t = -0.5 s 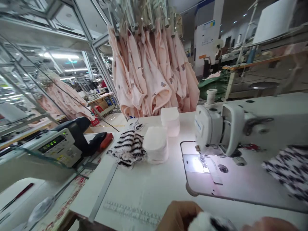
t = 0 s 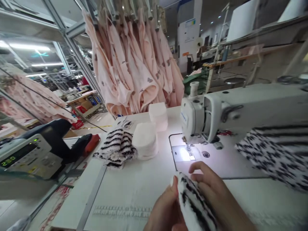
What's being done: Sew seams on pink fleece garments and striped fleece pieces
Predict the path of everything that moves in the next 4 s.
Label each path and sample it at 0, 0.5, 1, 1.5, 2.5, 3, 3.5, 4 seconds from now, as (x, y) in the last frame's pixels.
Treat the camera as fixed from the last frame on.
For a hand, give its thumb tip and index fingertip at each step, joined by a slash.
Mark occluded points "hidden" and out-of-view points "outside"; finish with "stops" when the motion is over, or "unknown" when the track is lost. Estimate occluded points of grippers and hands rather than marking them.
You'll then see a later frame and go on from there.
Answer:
striped fleece piece with white backing: (195, 204) (195, 186) (187, 190) (178, 179) (179, 187) (180, 182) (190, 176) (188, 167)
left hand: (176, 172)/(203, 182) (176, 173)/(197, 177) (181, 187)/(173, 197) (154, 166)/(152, 168) (169, 175)/(166, 162) (179, 165)/(179, 151) (187, 174)/(196, 165) (187, 156)/(195, 152)
right hand: (187, 180)/(188, 173) (222, 185)/(213, 188) (210, 184)/(205, 177) (203, 182)/(201, 169) unknown

